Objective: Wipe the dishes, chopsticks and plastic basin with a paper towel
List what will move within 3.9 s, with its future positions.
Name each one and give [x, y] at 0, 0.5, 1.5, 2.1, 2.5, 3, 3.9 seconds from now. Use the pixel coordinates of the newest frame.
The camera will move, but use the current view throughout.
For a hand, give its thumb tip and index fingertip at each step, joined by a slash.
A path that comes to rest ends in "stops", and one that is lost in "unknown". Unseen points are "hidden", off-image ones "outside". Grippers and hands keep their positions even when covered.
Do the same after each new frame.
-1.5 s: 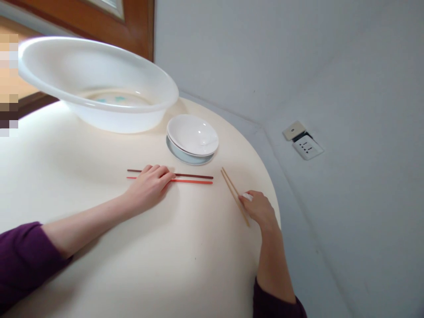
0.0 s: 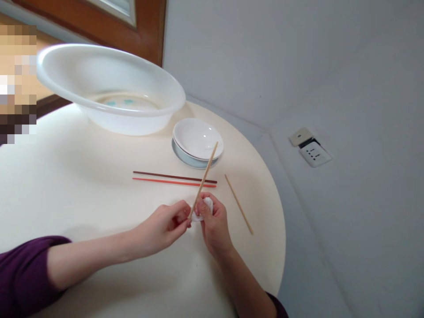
light wooden chopstick: [203, 179] [209, 173] [216, 194] [214, 196] [156, 175] [189, 172] [203, 196]
white paper towel: [203, 209] [208, 199] [196, 200] [254, 186] [205, 201] [198, 200] [229, 190]
left hand: [190, 221]/[186, 225] [184, 208]/[188, 211] [186, 209]/[181, 221] [181, 201]/[175, 211] [174, 185]/[172, 192] [175, 191]/[167, 207] [178, 201]/[172, 213]
right hand: [199, 198]/[197, 202] [212, 196]/[208, 193] [190, 208]/[191, 211] [248, 190]/[248, 189] [196, 208]/[197, 208] [190, 207]/[191, 207] [220, 192]/[219, 192]

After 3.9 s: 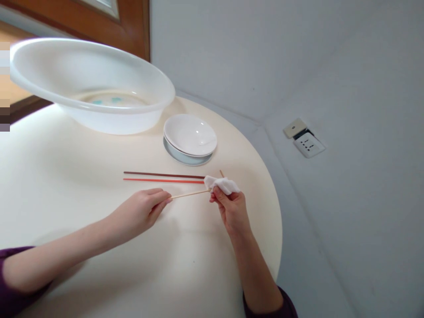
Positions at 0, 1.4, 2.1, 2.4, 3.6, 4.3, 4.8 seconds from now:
light wooden chopstick: [195, 193] [162, 188] [161, 186] stops
light wooden chopstick: [222, 174] [222, 174] [222, 174] [232, 198] [177, 189] [165, 174] [144, 160]
white paper towel: [222, 185] [247, 184] [250, 192] [242, 200] [189, 198] [181, 201] [177, 203]
left hand: [170, 199]/[165, 212] [156, 188]/[156, 193] [153, 184]/[156, 186] [154, 186]/[156, 190] [184, 222]/[176, 241] [177, 209]/[171, 214] [169, 199]/[162, 203]
right hand: [213, 188]/[213, 188] [240, 186]/[242, 188] [245, 191]/[243, 190] [233, 198]/[236, 202] [180, 207]/[179, 210] [177, 208]/[178, 189] [182, 209]/[185, 195]

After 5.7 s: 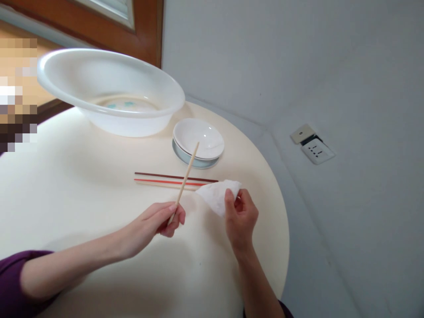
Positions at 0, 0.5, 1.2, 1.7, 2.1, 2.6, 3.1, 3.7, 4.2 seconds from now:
light wooden chopstick: [185, 181] [200, 192] [198, 198] [155, 172] [180, 170] [200, 198] [201, 209] [183, 196] [173, 192]
white paper towel: [219, 194] [186, 203] [222, 188] [184, 210] [196, 194] [187, 203] [222, 186] [247, 183] [244, 184]
left hand: [180, 203]/[181, 225] [191, 222]/[182, 236] [175, 204]/[187, 201] [173, 191]/[178, 196] [174, 193]/[169, 211] [192, 218]/[181, 239] [193, 224]/[177, 242] [158, 202]/[160, 210] [155, 191]/[156, 191]
right hand: [225, 191]/[229, 206] [192, 208]/[200, 206] [229, 191]/[230, 185] [187, 211]/[184, 204] [202, 199]/[202, 187] [196, 200]/[194, 188] [230, 186]/[232, 177] [247, 190]/[251, 184] [246, 194]/[247, 187]

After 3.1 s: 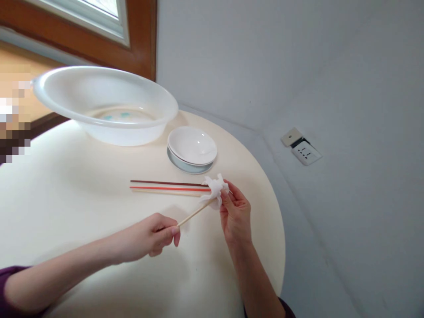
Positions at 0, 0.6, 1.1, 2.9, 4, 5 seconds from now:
red chopstick: [172, 189] [172, 189] [172, 189] [210, 219] [230, 197] [240, 200]
dark brown chopstick: [172, 183] [172, 183] [172, 183] [208, 219] [229, 195] [239, 198]
light wooden chopstick: [166, 193] [166, 193] [166, 193] [211, 214] [234, 186] [239, 187]
light wooden chopstick: [195, 213] [178, 201] [170, 198] [213, 216] [234, 187] [238, 188]
white paper towel: [215, 190] [240, 186] [238, 187] hidden [114, 186] [238, 160]
left hand: [187, 228]/[173, 248] [154, 208]/[156, 216] [151, 198]/[152, 198] unknown
right hand: [222, 190]/[224, 181] [240, 193]/[243, 187] [239, 197]/[240, 190] [220, 240]/[211, 239] [248, 191]/[236, 181] [248, 160]/[244, 160]

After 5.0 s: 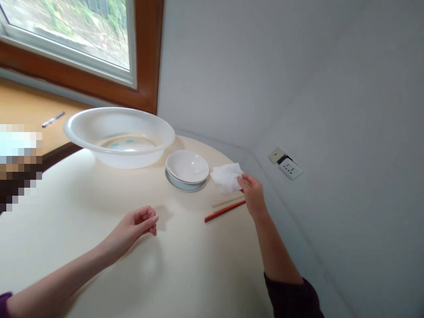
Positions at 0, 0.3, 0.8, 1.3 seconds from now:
left hand: [160, 216]/[153, 224] [156, 212]/[152, 220] [135, 212]/[131, 217] [116, 261]/[137, 230]
right hand: [235, 178]/[233, 177] [235, 179]/[236, 176] [236, 209]/[232, 198] [199, 266]/[198, 230]

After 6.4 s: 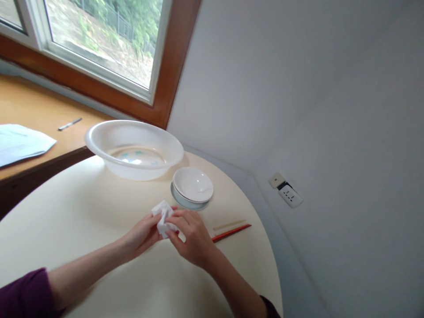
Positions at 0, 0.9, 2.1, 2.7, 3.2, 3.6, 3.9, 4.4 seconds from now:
stack of white bowls: [193, 185] [193, 185] [199, 186] [237, 190] [232, 195] stops
left hand: [169, 212]/[174, 209] [165, 212]/[172, 208] [163, 211]/[170, 212] stops
right hand: [169, 230]/[165, 223] [189, 202]/[189, 190] [200, 204]/[196, 202] [230, 203]/[231, 205] [226, 206]/[227, 208] [226, 207]/[226, 209] stops

